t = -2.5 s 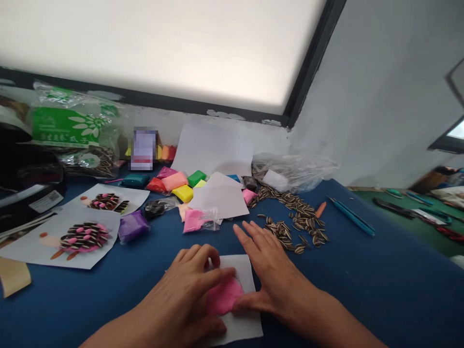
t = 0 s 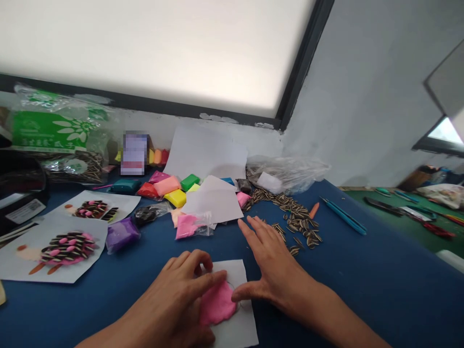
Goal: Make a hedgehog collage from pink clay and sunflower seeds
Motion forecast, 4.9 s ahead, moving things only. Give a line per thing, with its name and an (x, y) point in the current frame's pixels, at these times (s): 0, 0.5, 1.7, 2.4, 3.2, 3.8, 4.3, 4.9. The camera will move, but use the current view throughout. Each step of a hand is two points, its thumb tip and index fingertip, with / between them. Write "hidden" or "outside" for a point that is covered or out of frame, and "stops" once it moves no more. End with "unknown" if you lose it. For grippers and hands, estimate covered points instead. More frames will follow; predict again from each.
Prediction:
flattened pink clay piece: (218, 303) (218, 302) (217, 304) (217, 304) (219, 294) (222, 292) (222, 298) (219, 303)
black pen: hidden hidden hidden hidden hidden (256, 239) (256, 239) (253, 252)
left hand: (190, 325)/(228, 281) (191, 327)/(229, 280) (191, 324)/(232, 291) (193, 323)/(231, 292) (225, 314)/(238, 315) (224, 309)/(238, 313) (225, 311)/(238, 321) (198, 341)/(226, 274)
right hand: (233, 303)/(238, 223) (234, 303)/(240, 226) (222, 319)/(232, 233) (234, 296)/(243, 223) (237, 302)/(241, 225) (244, 281)/(245, 289) (243, 294)/(240, 310) (262, 260)/(264, 267)

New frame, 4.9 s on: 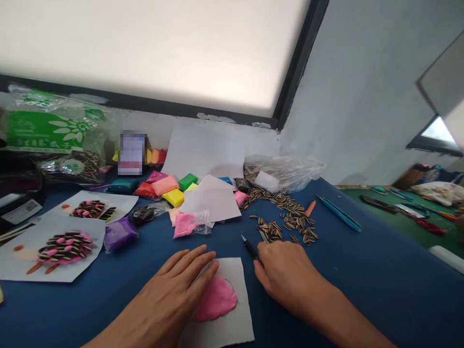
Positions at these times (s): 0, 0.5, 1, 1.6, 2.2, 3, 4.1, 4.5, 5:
flattened pink clay piece: (217, 299) (215, 280) stops
white collage base paper: (229, 274) (225, 262) (226, 258) stops
black pen: (251, 249) (257, 277) (249, 268) (256, 285) (252, 299) (255, 293) (258, 282) (264, 288) (264, 289)
left hand: (197, 337)/(224, 271) (211, 332)/(220, 251) (206, 323)/(219, 253) (200, 320)/(217, 251) (198, 321)/(215, 254) stops
right hand: (259, 257)/(262, 264) (240, 258)/(224, 257) (225, 266)/(217, 292) (222, 284)/(229, 300) (219, 295)/(225, 306) (221, 290)/(229, 303) (232, 283)/(239, 297) (237, 283)/(242, 298) (237, 284)/(241, 299)

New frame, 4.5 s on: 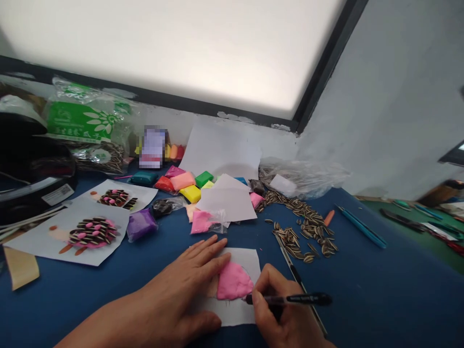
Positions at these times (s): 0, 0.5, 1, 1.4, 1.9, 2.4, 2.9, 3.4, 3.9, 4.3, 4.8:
black pen: (286, 300) (286, 301) (288, 297) (287, 296) (288, 294) (284, 296) (283, 293) (283, 292) (276, 306) stops
left hand: (213, 325)/(228, 255) (212, 322)/(229, 255) (212, 323)/(230, 256) (225, 326)/(237, 254) (213, 320)/(232, 255) (213, 321)/(232, 256) (215, 324)/(233, 256) (215, 319)/(233, 254) (214, 324)/(229, 255) stops
right hand: (254, 289)/(259, 306) (254, 291)/(258, 307) (257, 288)/(262, 305) (255, 289)/(260, 304) (254, 292)/(262, 308) (252, 294)/(260, 307) (254, 291)/(261, 306) (255, 291)/(262, 305) (239, 299)/(247, 311) stops

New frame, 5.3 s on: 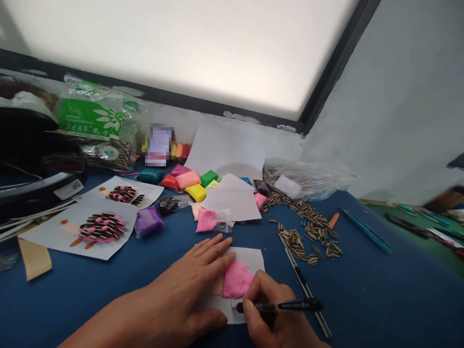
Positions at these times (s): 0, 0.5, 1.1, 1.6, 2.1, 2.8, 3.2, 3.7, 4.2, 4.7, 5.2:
black pen: (279, 306) (279, 304) (281, 302) (281, 305) (304, 294) (277, 251) (276, 243) stops
left hand: (221, 321)/(238, 254) (220, 322)/(236, 255) (220, 322)/(237, 256) (218, 322)/(234, 255) (218, 321)/(236, 251) (220, 311)/(242, 248) (222, 303)/(241, 248) (226, 297)/(239, 257) (225, 302)/(237, 255) (213, 305)/(230, 254) (200, 298)/(223, 258)
right hand: (243, 301)/(251, 313) (244, 299)/(252, 311) (245, 296)/(252, 308) (246, 297)/(253, 309) (269, 265)/(260, 262) (284, 275)/(268, 273) (265, 273)/(251, 273) (247, 271)/(236, 260) (245, 280)/(231, 265) (219, 299)/(225, 267) (219, 289)/(224, 271)

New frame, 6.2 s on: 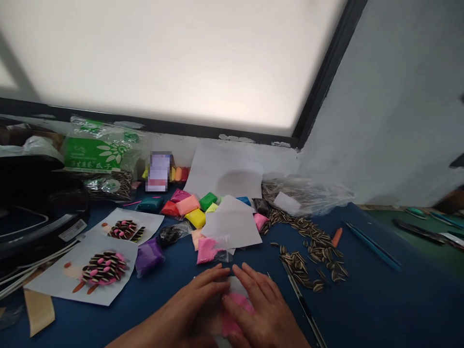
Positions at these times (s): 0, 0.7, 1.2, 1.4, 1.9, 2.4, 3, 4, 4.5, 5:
flattened pink clay piece: (235, 313) (240, 316) (241, 315) (242, 312) (239, 312) (244, 315) (245, 315) (249, 315) (246, 320) (250, 334)
left hand: (211, 341)/(228, 285) outside/(238, 293) (207, 347)/(236, 297) outside/(238, 298) (205, 344)/(235, 288) outside/(236, 295) outside/(235, 296) outside/(235, 297) outside/(235, 295) (203, 250)/(210, 233)
right hand: (221, 328)/(222, 296) (236, 345)/(229, 291) outside/(224, 302) (235, 345)/(219, 308) outside/(214, 321) (247, 347)/(225, 320) (248, 347)/(227, 324) outside/(233, 317) (249, 328)/(236, 299) (244, 315)/(242, 289)

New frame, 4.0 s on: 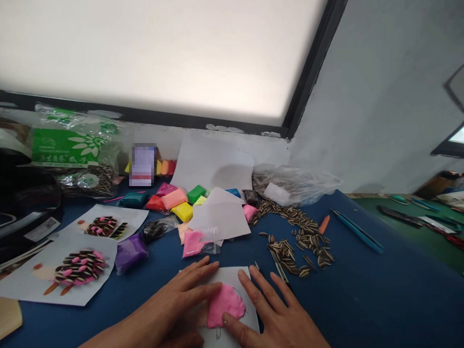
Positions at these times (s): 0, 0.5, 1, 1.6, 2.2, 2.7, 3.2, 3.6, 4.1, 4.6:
flattened pink clay piece: (225, 305) (221, 312) (223, 326) stops
clear packet of pink clay: (197, 244) (197, 244) (199, 243) (206, 280) (211, 292) (208, 294) (207, 302) stops
left hand: (197, 342)/(220, 288) (201, 342)/(221, 286) (190, 243)/(198, 226) (211, 276)/(213, 283) (211, 291)/(212, 286) unknown
right hand: (235, 341)/(220, 307) (236, 316)/(223, 289) (231, 305)/(229, 279) (236, 266)/(226, 277) (231, 279)/(241, 283) (227, 294)/(231, 294) (223, 313)/(219, 314) (225, 307)/(222, 305) (216, 318)/(209, 316) (227, 303)/(226, 313)

